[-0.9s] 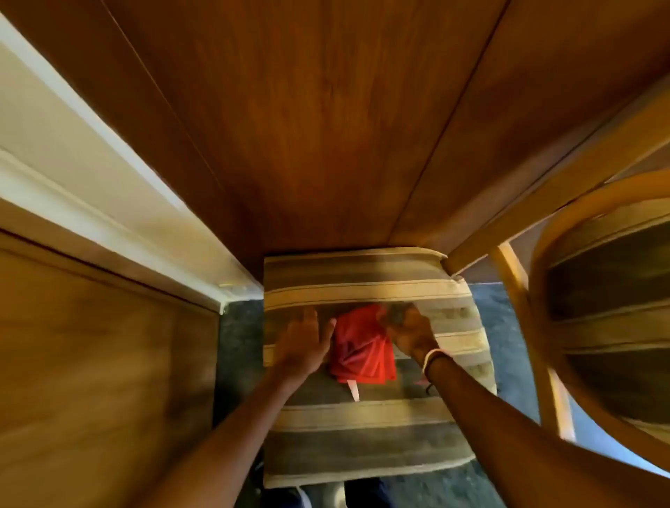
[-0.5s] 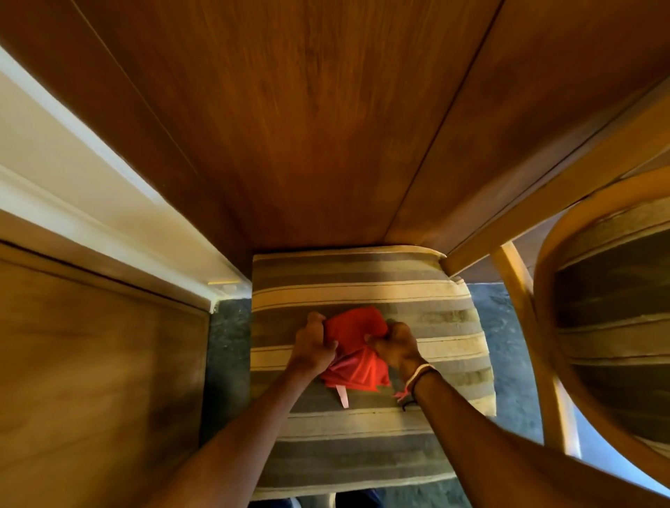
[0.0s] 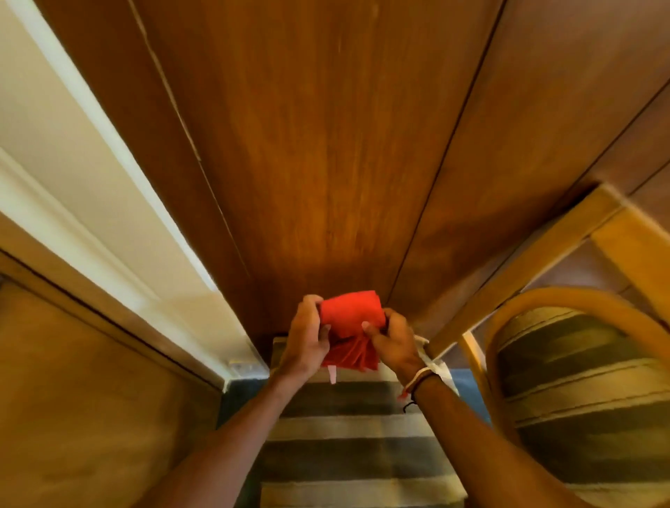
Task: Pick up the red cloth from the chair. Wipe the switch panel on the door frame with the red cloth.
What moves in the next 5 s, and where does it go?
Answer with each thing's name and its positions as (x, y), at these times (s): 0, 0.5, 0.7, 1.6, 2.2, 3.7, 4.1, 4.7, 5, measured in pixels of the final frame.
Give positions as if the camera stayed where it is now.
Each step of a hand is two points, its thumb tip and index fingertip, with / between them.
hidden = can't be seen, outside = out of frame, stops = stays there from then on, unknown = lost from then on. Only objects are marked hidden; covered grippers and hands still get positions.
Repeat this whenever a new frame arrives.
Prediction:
red cloth: (351, 329) (304, 133) outside hidden hidden hidden hidden hidden hidden
left hand: (333, 319)/(324, 303) (252, 123)/(243, 93) outside unknown
right hand: (364, 324)/(373, 318) (348, 144)/(348, 126) outside unknown

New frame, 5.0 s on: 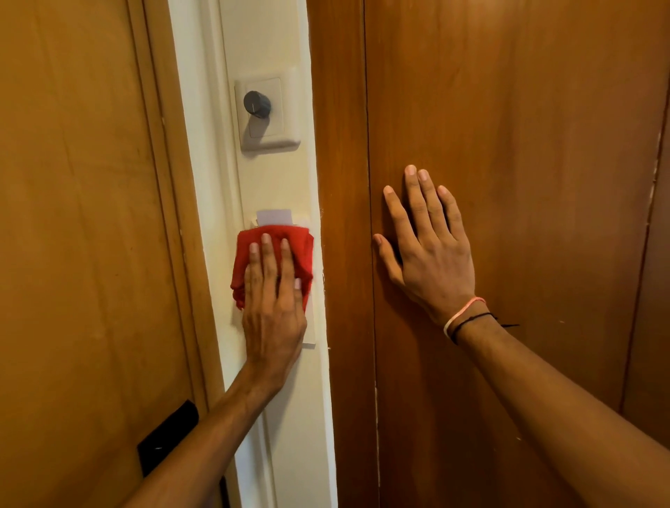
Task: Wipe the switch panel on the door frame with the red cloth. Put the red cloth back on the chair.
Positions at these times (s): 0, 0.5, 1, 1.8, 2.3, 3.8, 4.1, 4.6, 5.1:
red cloth: (273, 267) (282, 271) (285, 267) (276, 270) (273, 271) (371, 313) (469, 444) outside outside
left hand: (296, 275)/(274, 245) (309, 286)/(286, 251) (310, 278)/(290, 244) (294, 281)/(273, 252) (295, 285)/(276, 254) (355, 296)/(334, 271) (446, 407)/(424, 383) outside outside
right hand: (381, 229)/(397, 180) (381, 230)/(397, 181) (381, 230)/(396, 181) (382, 229)/(398, 180) (383, 229)/(399, 180) (395, 286)/(397, 279) (477, 398)/(482, 381) outside outside

